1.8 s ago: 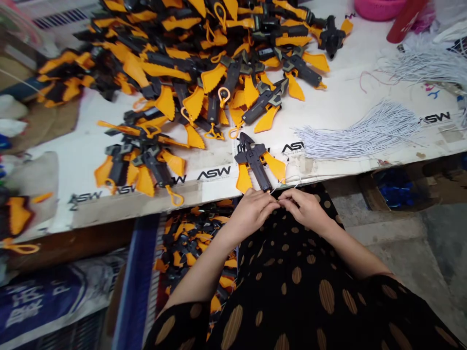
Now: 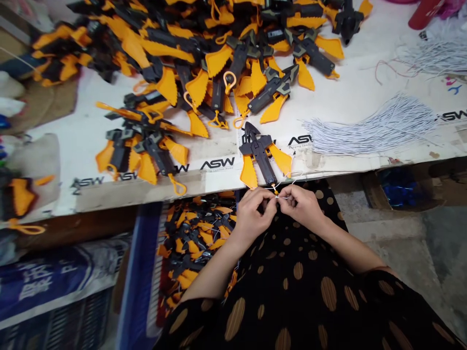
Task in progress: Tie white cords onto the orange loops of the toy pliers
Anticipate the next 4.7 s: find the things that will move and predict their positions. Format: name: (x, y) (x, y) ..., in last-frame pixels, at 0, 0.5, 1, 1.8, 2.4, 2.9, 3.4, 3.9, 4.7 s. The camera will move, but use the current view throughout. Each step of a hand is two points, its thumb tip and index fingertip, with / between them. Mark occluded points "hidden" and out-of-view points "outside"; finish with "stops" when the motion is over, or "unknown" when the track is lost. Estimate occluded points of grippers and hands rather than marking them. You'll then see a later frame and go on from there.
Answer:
black and orange toy pliers: (260, 153) (260, 153) (260, 153) (260, 151) (203, 210) hidden hidden hidden hidden
black and orange toy pliers: (156, 153) (156, 153) (156, 153) (156, 153) (156, 153) (156, 153) (132, 166) (253, 155) (258, 159)
white cord: (279, 191) (276, 193) (275, 195) (285, 190) (251, 234) hidden hidden hidden hidden
white cord: hidden hidden hidden hidden hidden hidden hidden (302, 161) (289, 190)
left hand: (274, 199)/(275, 203) (267, 203)/(272, 204) (267, 203)/(267, 202) (271, 186)/(270, 182) (213, 230)/(197, 219) (173, 201)/(160, 196) (153, 182)/(142, 175) (249, 173)/(256, 177) (269, 198)/(270, 198)
right hand: (279, 200)/(280, 201) (272, 201)/(273, 203) (273, 202)/(277, 203) (301, 189)/(299, 188) (322, 156)/(321, 154) (318, 157)/(319, 157) (320, 157)/(321, 159) (305, 163)/(299, 158) (277, 196)/(272, 197)

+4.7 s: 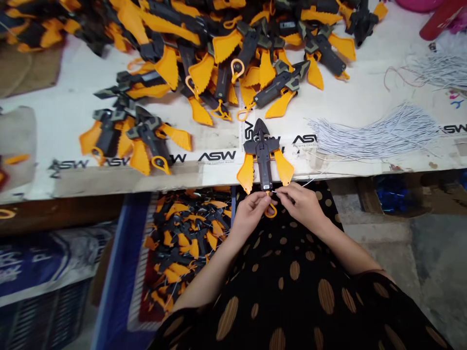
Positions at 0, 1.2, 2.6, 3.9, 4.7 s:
black and orange toy pliers: (263, 156) (269, 151) stops
white cord: (292, 190) (296, 191) (263, 192) (242, 187) (246, 191)
left hand: (271, 197)/(271, 196) (275, 197)/(274, 192) (242, 201)/(247, 207) (226, 191)/(229, 195) (241, 197)/(246, 192)
right hand: (280, 195)/(274, 195) (279, 193)/(274, 193) (251, 202)/(247, 204) (259, 186)/(256, 181) (241, 197)/(246, 194)

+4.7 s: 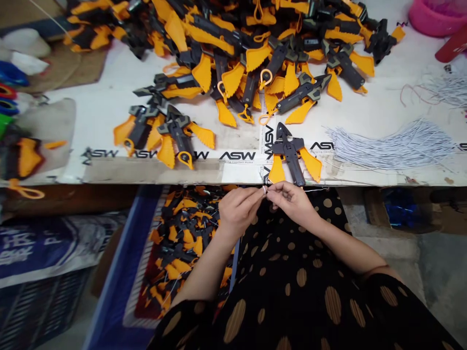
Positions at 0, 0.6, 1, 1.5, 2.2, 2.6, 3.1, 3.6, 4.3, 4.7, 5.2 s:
white cord: (267, 191) (272, 197) (272, 204) (277, 197) (274, 201) (273, 194) (267, 196) (271, 198) (308, 192) (316, 196) (294, 201)
left hand: (261, 196)/(267, 191) (270, 196)/(270, 203) (273, 202)/(269, 206) (274, 200)/(274, 202) (271, 197)/(270, 204) (267, 198)/(272, 198) (261, 195)/(263, 197) (263, 198)/(267, 199) (310, 199)/(310, 181) (304, 191)/(306, 182) (305, 177)/(305, 177)
right hand: (264, 195)/(267, 194) (272, 200)/(274, 203) (274, 204)/(275, 208) (279, 200)/(279, 203) (275, 204)/(274, 207) (272, 196)/(273, 199) (271, 197)/(272, 201) (275, 199)/(276, 202) (317, 193)/(310, 192) (315, 209)/(307, 207) (287, 217)/(279, 212)

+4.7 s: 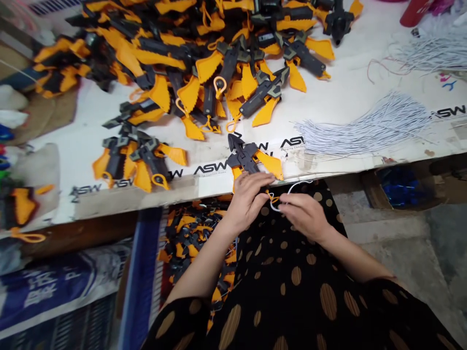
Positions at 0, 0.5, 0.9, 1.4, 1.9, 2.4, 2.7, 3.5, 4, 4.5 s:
white cord: (285, 195) (265, 203) (263, 205) (265, 205) (267, 205) (282, 196) (302, 178) (269, 193) stops
left hand: (270, 192)/(275, 182) (272, 178)/(274, 177) (265, 177)/(266, 179) (270, 176)/(270, 178) (275, 176)/(274, 177) (280, 174)/(283, 159) (274, 175)/(280, 158) (264, 201)/(270, 200) (266, 209)/(271, 207) (269, 202)/(267, 206)
right hand: (285, 209)/(276, 208) (261, 221)/(254, 217) (285, 201)/(278, 195) (292, 182)/(286, 175) (288, 179)/(282, 171) (305, 167)/(301, 168) (342, 158)/(341, 161) (271, 201)/(267, 201) (268, 203)/(270, 205) (269, 204)/(270, 206)

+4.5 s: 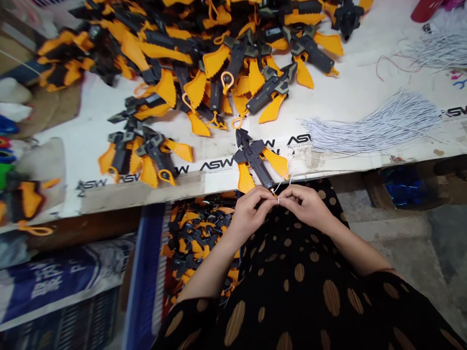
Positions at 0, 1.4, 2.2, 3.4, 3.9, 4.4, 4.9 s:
black and orange toy pliers: (255, 158) (255, 158) (255, 158) (250, 158) (170, 246) hidden hidden
black and orange toy pliers: (158, 155) (158, 155) (158, 155) (158, 155) (158, 155) (151, 150) (249, 165)
white cord: hidden hidden hidden hidden hidden (307, 166) (288, 174)
left hand: (278, 200)/(275, 203) (268, 203)/(271, 203) (265, 206)/(265, 207) (261, 182)/(248, 160) (188, 255)/(172, 253) (178, 169)/(160, 160) (232, 187)/(233, 177)
right hand: (278, 201)/(278, 204) (272, 203)/(274, 205) (274, 205)/(277, 208) (317, 158)/(315, 160) (321, 159)/(320, 155) (307, 170)/(307, 166) (289, 179)/(288, 175)

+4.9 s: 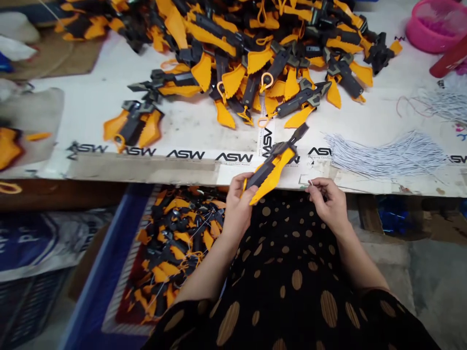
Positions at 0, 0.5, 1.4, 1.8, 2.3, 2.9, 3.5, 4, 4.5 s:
black and orange toy pliers: (271, 167) (286, 161) (286, 157) stops
white cord: (310, 184) (311, 193) (321, 197) (321, 196) (321, 197) (321, 197) (332, 204) (263, 196) (263, 191)
left hand: (253, 185)/(253, 175) (285, 201)/(283, 191) (286, 204)/(285, 200) (284, 201)/(284, 196) (286, 201)/(285, 196) (289, 201)/(286, 195) (284, 194)/(285, 198) (241, 199)/(242, 205) (253, 195)/(256, 196)
right hand: (311, 189)/(309, 184) (310, 194)/(306, 194) (293, 199)/(290, 199) (292, 198)/(288, 198) (293, 197)/(288, 198) (294, 197)/(288, 196) (291, 197)/(285, 193) (284, 197)/(276, 189) (270, 191)/(267, 193)

